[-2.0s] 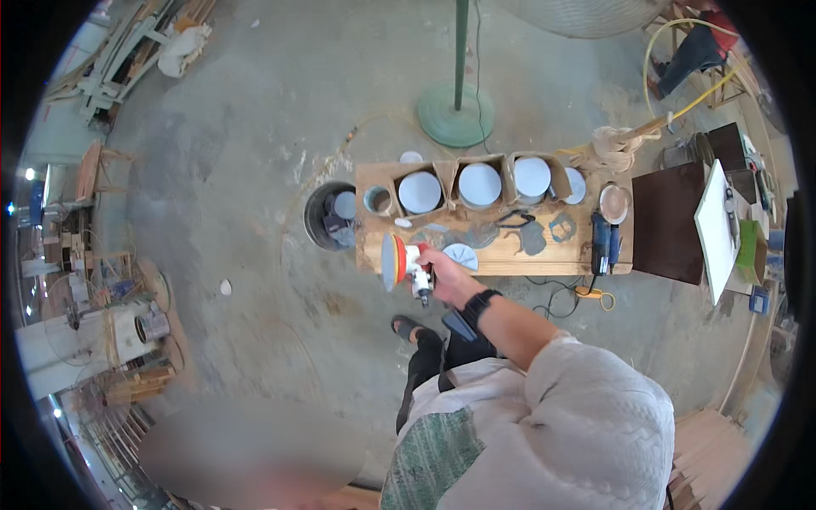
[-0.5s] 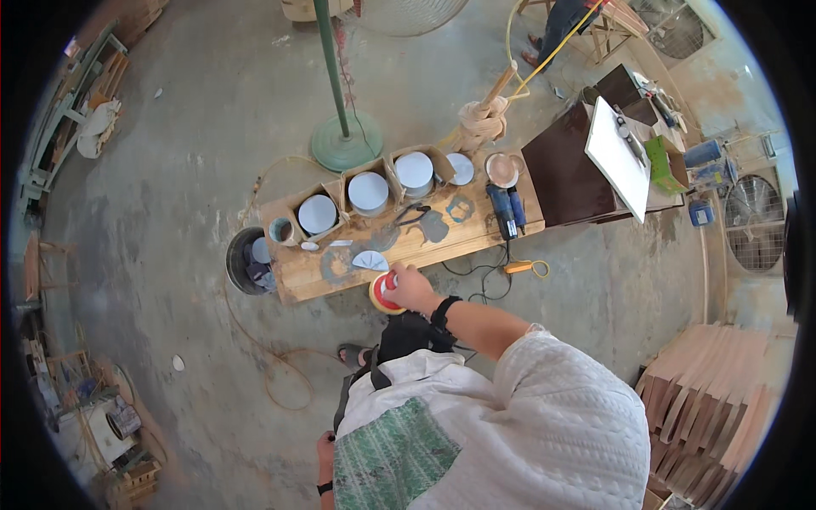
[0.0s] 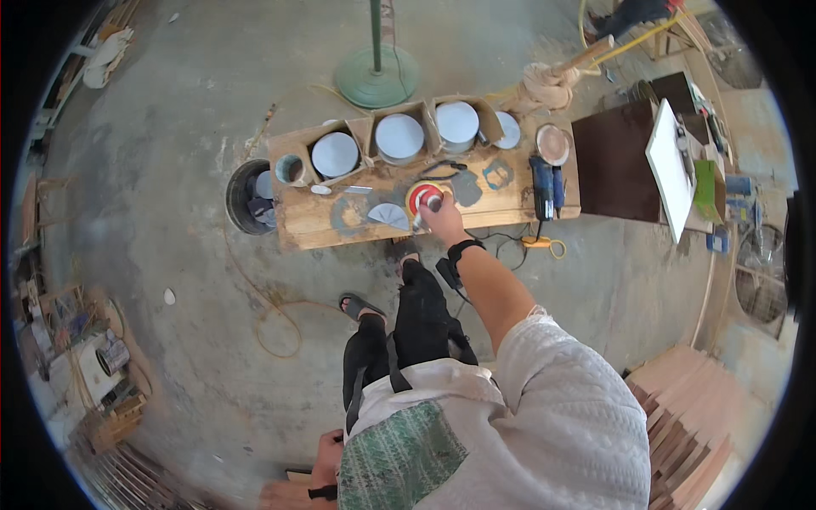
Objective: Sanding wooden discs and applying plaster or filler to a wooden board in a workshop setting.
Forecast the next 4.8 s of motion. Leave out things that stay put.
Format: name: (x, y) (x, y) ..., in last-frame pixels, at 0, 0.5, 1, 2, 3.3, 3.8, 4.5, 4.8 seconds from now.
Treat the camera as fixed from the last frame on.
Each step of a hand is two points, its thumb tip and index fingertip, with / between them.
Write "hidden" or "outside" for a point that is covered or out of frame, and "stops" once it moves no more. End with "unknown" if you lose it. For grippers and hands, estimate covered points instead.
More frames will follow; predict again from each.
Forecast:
dark-handled pliers: (441, 170) (441, 170) (441, 170) (459, 182) (451, 236) stops
ribbed brown sliding cabinet door: hidden hidden hidden (404, 239) (376, 222) (401, 171) (389, 205) (376, 216)
left hand: (352, 440)/(351, 434) (322, 438)/(323, 435) (321, 289)/(317, 270) (376, 235)/(370, 216) (315, 240)/(306, 235) (297, 240)/(287, 236) (313, 233)/(300, 232) (308, 237)/(296, 235)
right hand: (422, 207)/(443, 195) (435, 347)/(443, 349) (461, 204)/(461, 201) (453, 168)/(457, 161) (469, 244)/(473, 239) (449, 265)/(455, 264) (435, 279)/(439, 280) (448, 252)/(449, 252)

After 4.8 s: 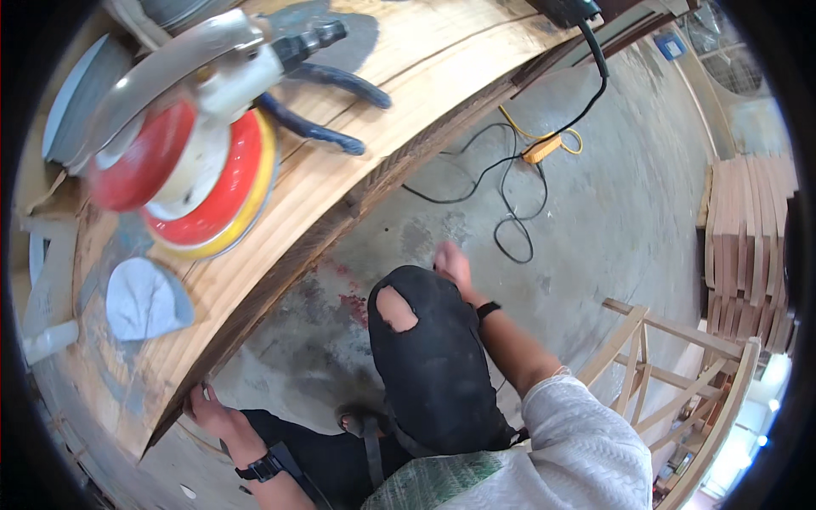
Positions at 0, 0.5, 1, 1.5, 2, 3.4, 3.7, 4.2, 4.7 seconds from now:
small black air fitting: hidden hidden hidden (325, 334) hidden (126, 435) (99, 376) (81, 255) (81, 255)
ribbed brown sliding cabinet door: (274, 280) (269, 297) (463, 110) (412, 192) stops
left hand: (193, 386)/(184, 388) (191, 386)/(183, 388) (361, 266)/(309, 229) (282, 333)/(315, 328) (245, 312)/(258, 318) (126, 417)/(109, 394) (105, 361)/(84, 322) (102, 306)/(63, 282) (213, 294)/(221, 281)
right hand: (437, 252)/(439, 250) (369, 194)/(388, 177) (540, 91)/(535, 96) (306, 319)/(309, 315) (351, 90)/(354, 89) (149, 128)/(151, 114) (183, 115)/(184, 99) (240, 162)/(235, 148) (280, 215)/(261, 212)

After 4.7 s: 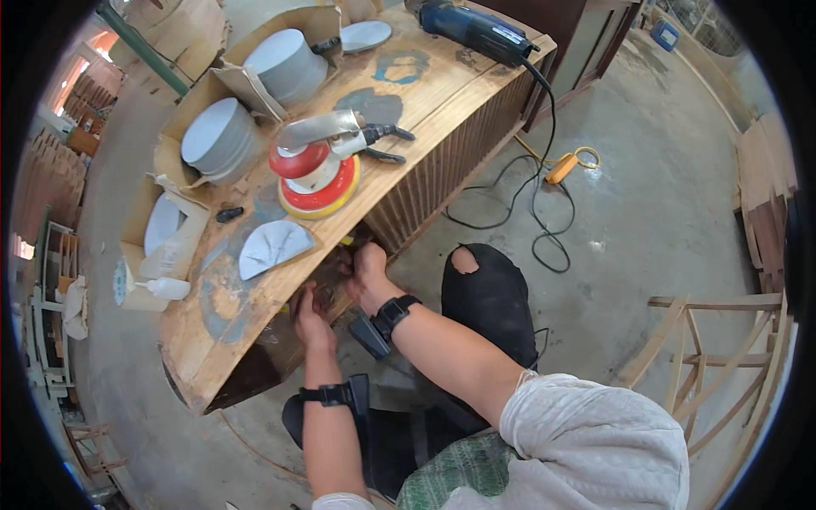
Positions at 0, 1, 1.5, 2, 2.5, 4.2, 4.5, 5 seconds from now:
new yellow and white backing pad: (348, 242) (446, 274) (426, 304) (469, 325) (405, 308) (245, 382) (252, 368) (257, 367)
flat silver wrench: hidden (471, 344) (467, 364) (494, 385) (465, 324) hidden (304, 303) (314, 296)
left hand: (304, 288)/(311, 281) (350, 221)/(336, 210) (416, 277)/(386, 230) (355, 217)/(344, 204) (327, 307)/(367, 288) (264, 393)/(253, 382) (264, 378)/(256, 367) (270, 376)/(258, 361)
right hand: (359, 233)/(345, 231) (477, 286)/(463, 290) (466, 305)/(452, 310) (508, 325)/(487, 315) (442, 322)/(434, 316) (254, 385)/(267, 368) (278, 373)/(261, 360) (260, 369)/(266, 347)

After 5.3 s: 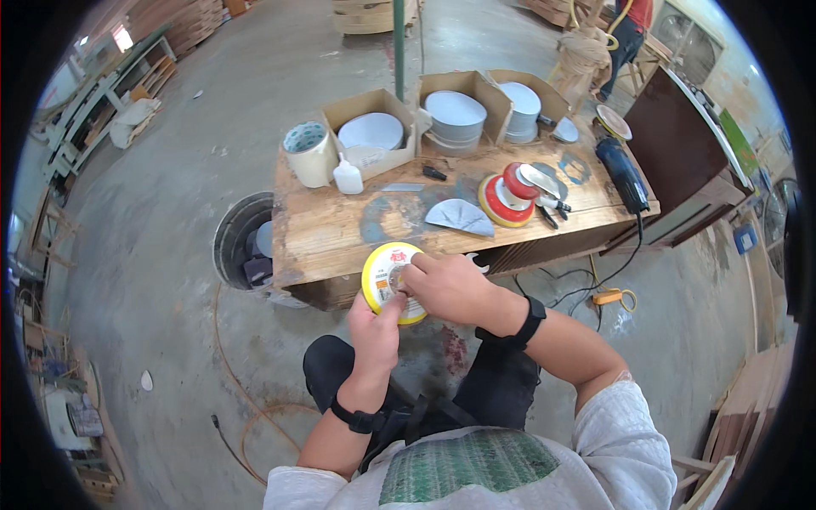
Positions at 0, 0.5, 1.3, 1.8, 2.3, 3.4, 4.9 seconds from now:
red and white air sander: (515, 190) (515, 190) (515, 190) (515, 190) (515, 190) (515, 190) (328, 246)
worn yellow backing pad with sandpaper: (500, 218) (500, 218) (500, 218) (500, 218) (500, 218) (500, 218) (332, 285)
new yellow and white backing pad: (396, 282) (394, 288) (405, 282) (400, 283) (395, 282) (408, 223) (411, 216)
flat silver wrench: (476, 264) (476, 262) (477, 259) hidden hidden (489, 279) (412, 293)
left hand: (399, 294)/(394, 278) (399, 296)/(392, 280) (401, 293)/(400, 275) (399, 295)/(398, 275) (399, 297)/(394, 274) (400, 237)/(378, 203) (335, 260)/(327, 229)
right hand: (418, 293)/(413, 278) (413, 296)/(415, 278) (424, 299)/(417, 283) (420, 296)/(408, 284) (409, 281)/(409, 264) (529, 220)/(513, 220) (457, 268)/(433, 271)

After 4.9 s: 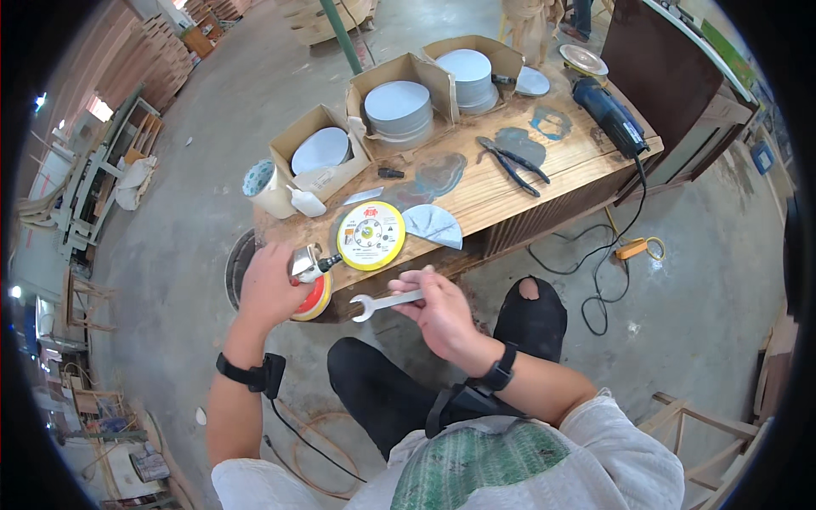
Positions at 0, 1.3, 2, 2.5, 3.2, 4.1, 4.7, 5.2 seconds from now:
red and white air sander: (301, 274) (301, 273) (299, 269) (285, 281) (292, 276) (309, 269) (311, 271) (279, 275)
worn yellow backing pad with sandpaper: (316, 307) (321, 307) (321, 305) (299, 314) (315, 306) (326, 309) (328, 308) (305, 264)
flat silver wrench: (389, 301) (460, 161) (359, 275) (359, 299) (380, 296) (362, 323) (341, 317) (319, 278)
left hand: (309, 285)/(295, 259) (308, 273)/(296, 262) (309, 275)/(296, 257) (359, 339)/(354, 285) (291, 271)/(269, 232) (316, 273)/(304, 255) (319, 268)/(303, 255) (278, 284)/(277, 248)
right hand: (430, 267)/(407, 275) (489, 172)/(490, 169) (369, 176)/(355, 185) (398, 213)/(381, 224) (394, 312)/(391, 324) (380, 335)/(377, 346) (343, 325)/(345, 333) (317, 282)/(320, 272)

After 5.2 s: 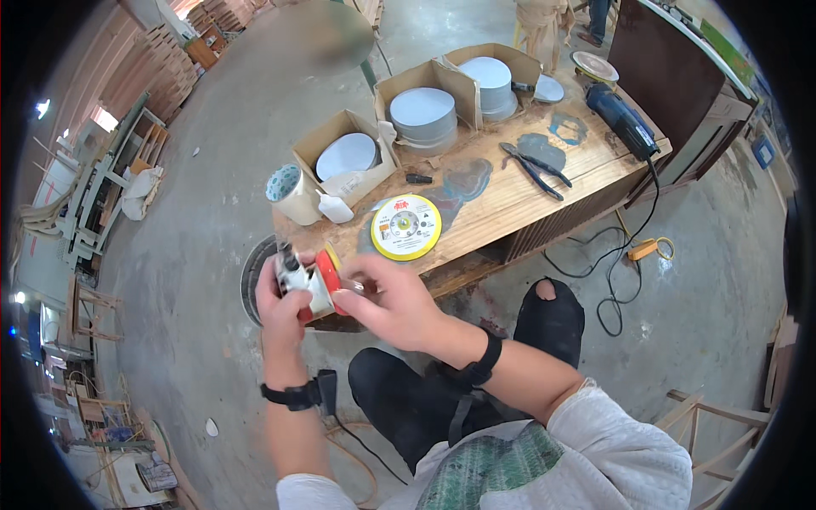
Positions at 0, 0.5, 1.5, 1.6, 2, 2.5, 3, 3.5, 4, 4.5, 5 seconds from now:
red and white air sander: (306, 283) (281, 305) (271, 296) (268, 311) (273, 309) (288, 331) (289, 320) (288, 323) (299, 318) (311, 303) (312, 307)
worn yellow backing pad with sandpaper: (335, 270) (326, 275) (299, 282) (294, 308) (294, 310) (302, 321) (308, 301) (313, 297) (318, 290) (355, 271) (228, 243)
flat silver wrench: (351, 286) hidden hidden hidden (254, 320) (264, 323) (268, 322) (266, 326) (275, 313) (299, 303) (303, 306)
left hand: (304, 293)/(301, 255) (266, 288)/(259, 263) (263, 280)/(266, 273) (261, 285)/(267, 281) (261, 297)/(272, 288) (274, 306)/(286, 302) (280, 308)/(289, 304) (276, 307)/(287, 304) (285, 296)/(292, 299) (289, 292)/(294, 288) (298, 294)/(300, 294)
right hand: (349, 289)/(351, 279) (302, 313)/(279, 292) (287, 310)/(292, 259) (284, 327)/(257, 275) (299, 340)/(265, 280) (318, 343)/(267, 299) (330, 307)/(299, 245) (371, 249)/(333, 212) (371, 305)/(354, 250) (361, 289)/(363, 274) (251, 212)/(255, 214)

